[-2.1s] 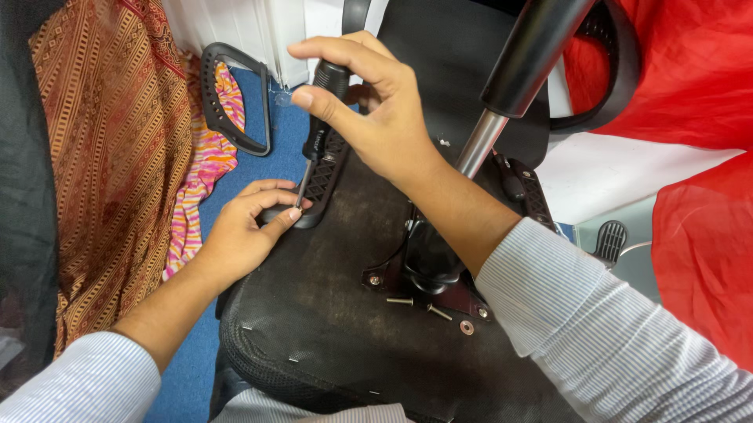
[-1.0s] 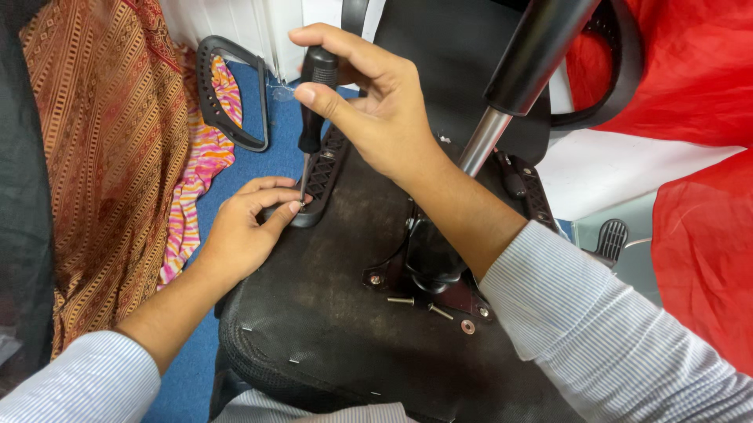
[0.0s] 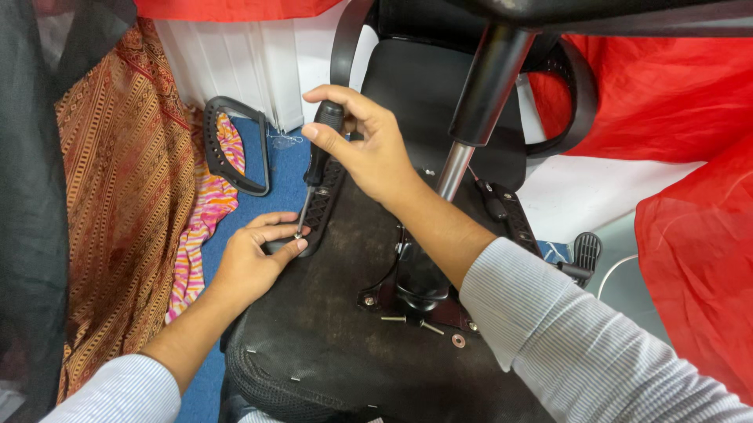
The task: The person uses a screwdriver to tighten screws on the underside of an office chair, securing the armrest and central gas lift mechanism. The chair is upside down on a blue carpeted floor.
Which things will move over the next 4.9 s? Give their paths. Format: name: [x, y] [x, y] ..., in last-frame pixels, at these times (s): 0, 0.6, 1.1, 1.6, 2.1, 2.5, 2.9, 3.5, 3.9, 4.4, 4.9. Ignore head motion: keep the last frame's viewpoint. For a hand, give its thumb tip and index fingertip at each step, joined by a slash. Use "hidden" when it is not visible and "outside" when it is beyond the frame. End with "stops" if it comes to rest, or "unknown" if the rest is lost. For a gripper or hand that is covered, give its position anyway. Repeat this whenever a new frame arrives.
right hand: [302, 130]/[300, 96] [315, 127]/[306, 88] [315, 131]/[308, 94] [307, 144]/[311, 101] [311, 135]/[311, 99] [318, 123]/[309, 88] [328, 116]/[316, 89] [323, 127]/[314, 93] [314, 128]/[308, 92] [331, 124]/[315, 99] [318, 124]/[309, 99]

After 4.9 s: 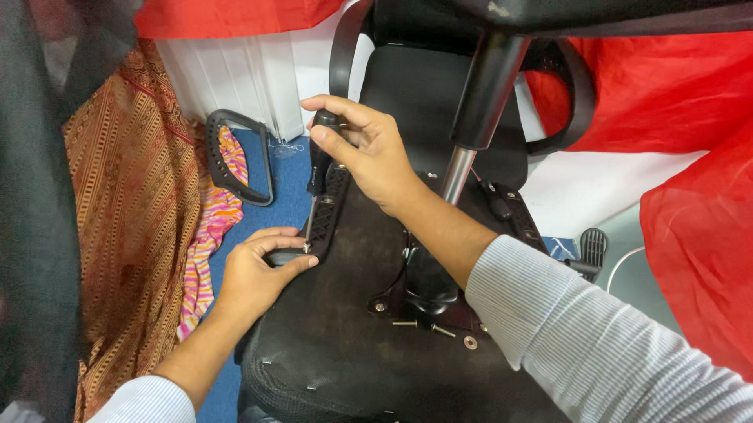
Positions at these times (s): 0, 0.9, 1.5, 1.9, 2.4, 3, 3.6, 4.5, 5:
left hand: [312, 262]/[303, 243] [314, 263]/[307, 239] [312, 256]/[295, 224] [333, 264]/[280, 225] [331, 261]/[284, 228] [333, 261]/[284, 229] [333, 263]/[285, 229] stops

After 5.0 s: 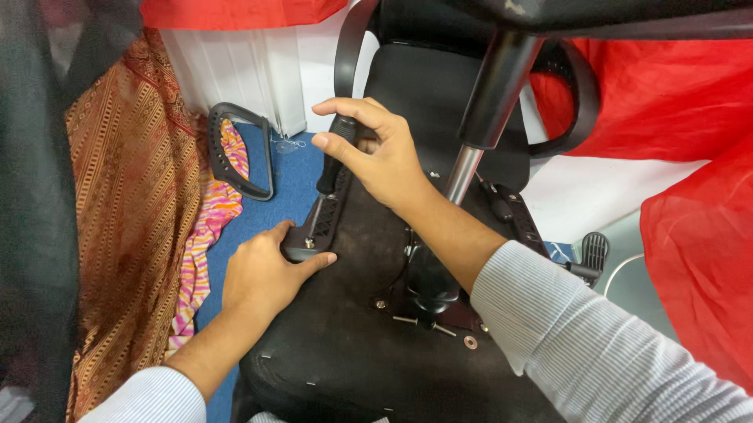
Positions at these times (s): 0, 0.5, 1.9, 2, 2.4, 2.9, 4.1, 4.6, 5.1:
left hand: [331, 260]/[288, 226] [330, 259]/[290, 231] [330, 260]/[297, 240] stops
right hand: [319, 141]/[316, 112] [335, 132]/[321, 101] [324, 134]/[317, 105] [337, 125]/[322, 93] [338, 128]/[322, 95] [321, 140]/[317, 111] [322, 139]/[316, 110] [327, 140]/[316, 107] [323, 131]/[311, 98]

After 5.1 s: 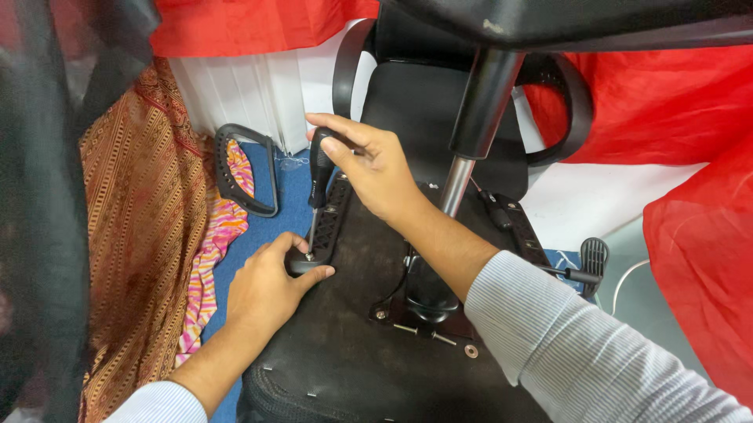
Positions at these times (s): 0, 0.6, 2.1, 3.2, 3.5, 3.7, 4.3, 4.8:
right hand: [317, 145]/[305, 115] [318, 153]/[307, 122] [328, 145]/[313, 122] [324, 149]/[314, 118] [315, 160]/[309, 128] [318, 147]/[305, 119] [319, 153]/[315, 133] [323, 140]/[308, 119]

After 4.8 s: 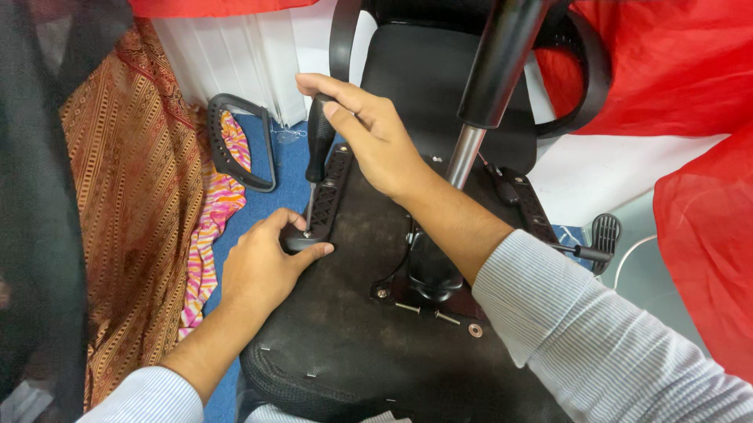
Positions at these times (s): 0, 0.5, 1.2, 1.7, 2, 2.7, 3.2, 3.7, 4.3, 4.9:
right hand: [319, 105]/[302, 81] [306, 120]/[290, 88] [315, 109]/[295, 83] [303, 120]/[291, 91] [312, 109]/[296, 83] [314, 113]/[299, 89] [310, 120]/[296, 86] [311, 136]/[313, 118] [311, 108]/[300, 73] [303, 136]/[297, 103]

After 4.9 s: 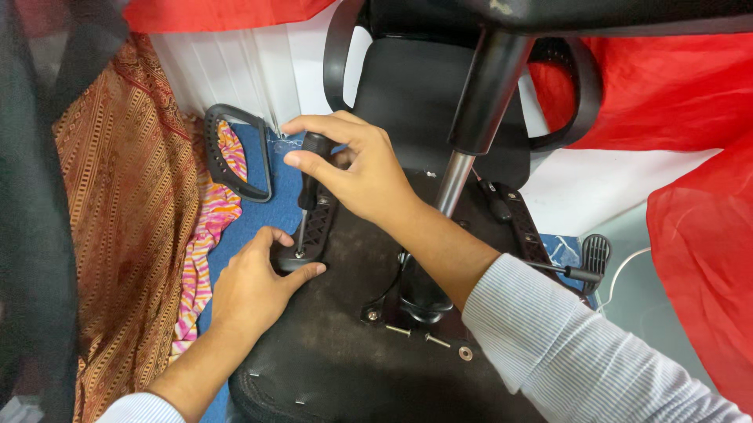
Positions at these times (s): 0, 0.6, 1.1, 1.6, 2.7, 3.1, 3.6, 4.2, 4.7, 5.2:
left hand: [322, 269]/[282, 248] [322, 269]/[281, 246] [322, 269]/[283, 244] [321, 269]/[281, 246] [321, 270]/[279, 248] [321, 270]/[280, 247] [320, 271]/[279, 248] [321, 271]/[279, 247] [319, 271]/[278, 246] [317, 254]/[264, 229]
right hand: [296, 163]/[289, 129] [307, 144]/[294, 107] [305, 143]/[292, 102] [297, 151]/[283, 110] [306, 160]/[307, 137] [297, 158]/[282, 120] [291, 161]/[283, 126] [301, 162]/[295, 127] [301, 154]/[291, 125] [322, 139]/[304, 114]

